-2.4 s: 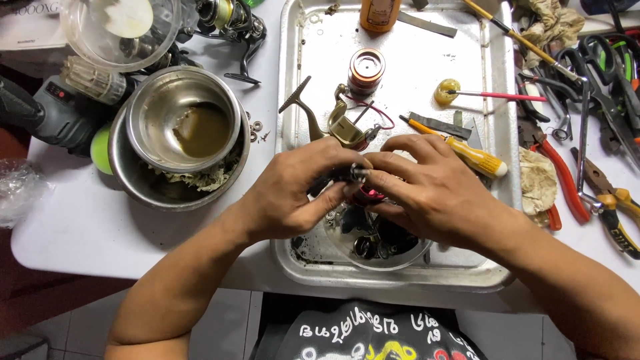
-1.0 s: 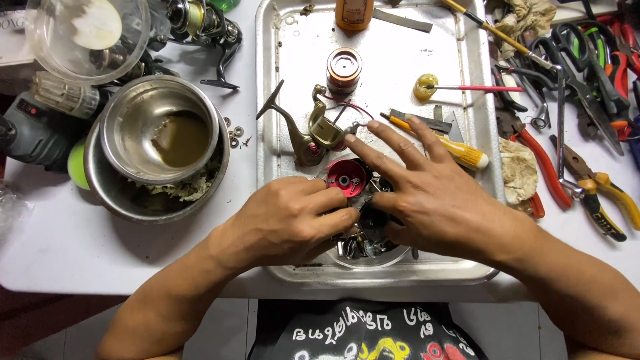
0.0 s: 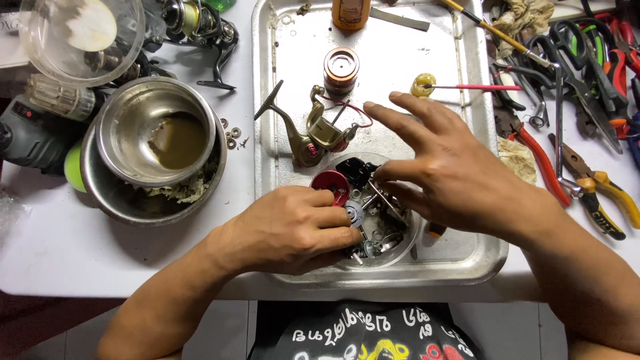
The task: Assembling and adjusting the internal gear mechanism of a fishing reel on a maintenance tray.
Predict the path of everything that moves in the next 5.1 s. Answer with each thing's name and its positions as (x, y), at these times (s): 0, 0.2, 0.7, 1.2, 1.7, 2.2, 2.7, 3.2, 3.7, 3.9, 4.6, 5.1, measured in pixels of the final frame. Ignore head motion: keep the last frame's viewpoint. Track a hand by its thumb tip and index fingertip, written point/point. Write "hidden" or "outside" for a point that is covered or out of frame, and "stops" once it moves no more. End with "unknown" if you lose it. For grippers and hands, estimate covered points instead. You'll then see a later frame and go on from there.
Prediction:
red metal spool cup: (330, 187) (330, 187) (332, 186) (336, 191) (333, 213) (334, 215) (332, 214) (331, 213) (329, 213) (321, 207) stops
metal reel crank handle: (357, 257) (362, 256) (364, 272) (345, 272) stops
small metal nut: hidden hidden hidden hidden (361, 174) hidden hidden hidden hidden (368, 174) (358, 178) (350, 182)
left hand: (353, 247)/(350, 235) (356, 239)/(359, 236) (363, 265)/(373, 251) (356, 235)/(361, 194) (350, 227)/(365, 176) (350, 228)/(362, 189) (333, 230)/(373, 193) (334, 231)/(371, 188) (336, 229)/(372, 185) (351, 209)/(355, 174) (340, 186)/(342, 180) (343, 192)/(346, 185)
right hand: (383, 198)/(384, 188) (383, 211)/(378, 197) (386, 232)/(405, 202) (380, 238)/(397, 210) (388, 206)/(354, 187) (361, 191)/(364, 180) (369, 189)/(369, 184) (371, 185)/(376, 186) (367, 195)/(380, 184) (373, 191)/(379, 179) (364, 194)/(366, 163) (353, 190)/(353, 171)

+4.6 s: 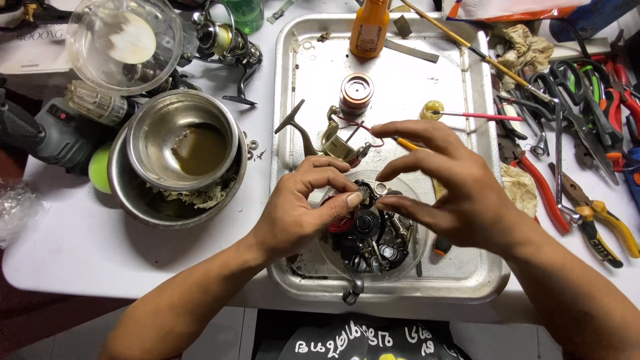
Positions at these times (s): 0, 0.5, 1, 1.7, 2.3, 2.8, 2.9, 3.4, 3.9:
gold fishing reel body with red bail wire: (334, 148) (334, 148) (334, 148) (337, 152) (328, 142) (331, 191) (333, 196) (335, 202) (335, 213)
small metal nut: (373, 194) (366, 197) (389, 160) (409, 121) (421, 120) (398, 184) (383, 202) (360, 217) (359, 232)
left hand: (355, 200)/(358, 194) (359, 206)/(361, 199) (324, 150)/(296, 96) (331, 145)/(308, 114) (308, 130)/(299, 112) (318, 149)/(311, 116) (320, 150)/(315, 118) (325, 158)/(324, 122) (336, 166)/(338, 128)
right hand: (380, 208)/(383, 179) (369, 204)/(371, 187) (386, 170)/(393, 154) (419, 123)/(411, 117) (433, 129)/(419, 120) (397, 198)/(399, 174) (379, 215)/(384, 192) (363, 226)/(364, 210) (366, 245)/(363, 221)

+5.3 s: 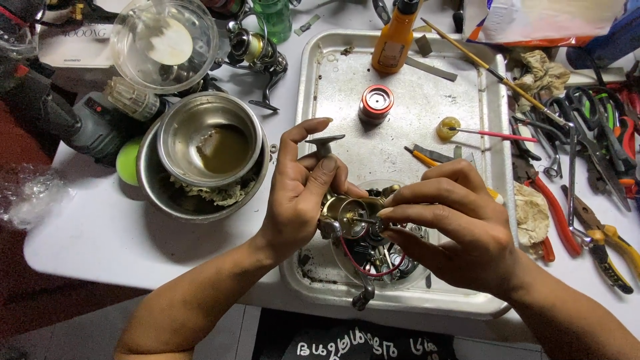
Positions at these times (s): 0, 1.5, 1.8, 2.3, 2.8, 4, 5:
gold fishing reel body with red bail wire: (345, 211) (327, 186) (320, 180) stops
small metal nut: (382, 223) (426, 175) (420, 161) (415, 165) (407, 167) hidden hidden
left hand: (332, 161)/(329, 125) (308, 138)/(296, 102) (301, 130)/(288, 98) stops
right hand: (384, 230)/(384, 212) (425, 186)/(430, 165) (420, 164)/(426, 154) (412, 172)/(419, 159) (406, 175)/(411, 159) (396, 222)/(416, 211) (414, 225)/(417, 249)

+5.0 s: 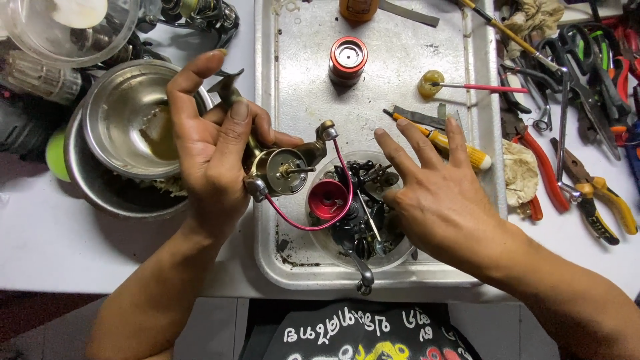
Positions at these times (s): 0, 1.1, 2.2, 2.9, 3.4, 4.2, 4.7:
gold fishing reel body with red bail wire: (279, 167) (285, 171) (308, 187) (301, 186) (302, 190) (306, 192) (312, 202)
left hand: (246, 106)/(222, 60) (254, 112)/(231, 65) (284, 133)/(264, 88) (267, 137)/(241, 91) (268, 139)/(243, 98) (270, 139)/(251, 100) (295, 137)/(283, 97)
right hand: (395, 200)/(400, 223) (402, 212)/(404, 210) (369, 192)/(366, 193) (361, 186)/(364, 188) (364, 196)/(364, 195) (367, 199)/(359, 188) (383, 199)/(373, 181)

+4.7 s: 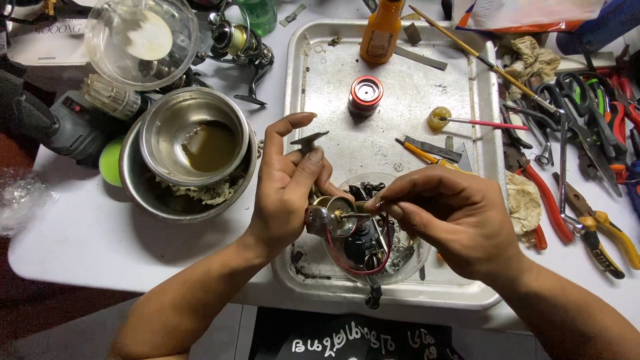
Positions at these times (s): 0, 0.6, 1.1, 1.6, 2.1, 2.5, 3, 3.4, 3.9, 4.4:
gold fishing reel body with red bail wire: (331, 212) (348, 196) (344, 202) (345, 210) (339, 221) (339, 222) (338, 225) (336, 229) (333, 230) (334, 217)
small metal nut: (381, 208) (389, 184) (375, 198) (378, 214) (359, 235) (359, 243) (357, 248) (353, 255) (352, 254) (386, 207)
left hand: (320, 155)/(312, 122) (344, 139)/(341, 121) (333, 145)/(327, 117) (338, 151)/(333, 115) (344, 160)/(341, 109) (343, 160)/(340, 109) (349, 165)/(345, 109) (352, 168)/(350, 108) (353, 172)/(356, 115) (331, 154)/(317, 101)
right hand: (394, 210)/(385, 195) (398, 192)/(395, 175) (383, 211)/(387, 199) (378, 227)/(386, 207) (372, 253)/(366, 237) (374, 258)/(364, 239) (371, 262)/(359, 246) (367, 267)/(354, 254) (364, 267)/(356, 253) (403, 214)/(393, 201)

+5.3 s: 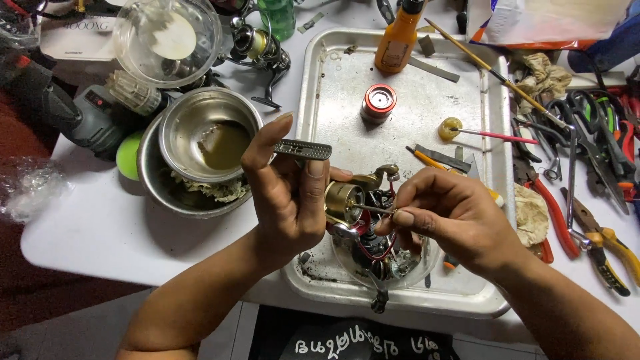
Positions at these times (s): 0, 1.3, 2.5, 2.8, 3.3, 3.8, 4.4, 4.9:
gold fishing reel body with red bail wire: (339, 201) (329, 214) (332, 205) (333, 205) (334, 205) (332, 199) (332, 204) (336, 200)
small metal nut: (393, 213) (382, 236) (383, 221) (379, 221) (382, 222) (381, 213) stops
left hand: (320, 167)/(289, 125) (315, 195)/(295, 162) (310, 175)/(290, 139) (316, 173)/(299, 134) (311, 173)/(294, 136) (309, 167)/(285, 128) (333, 207)/(302, 175) (318, 163)/(291, 126)
right hand: (402, 218)/(402, 211) (383, 236)/(378, 247) (384, 221)/(380, 233) (380, 222)/(378, 233) (382, 222)/(378, 231) (384, 214)/(381, 226) (385, 213)/(377, 224) (390, 214)/(379, 226)

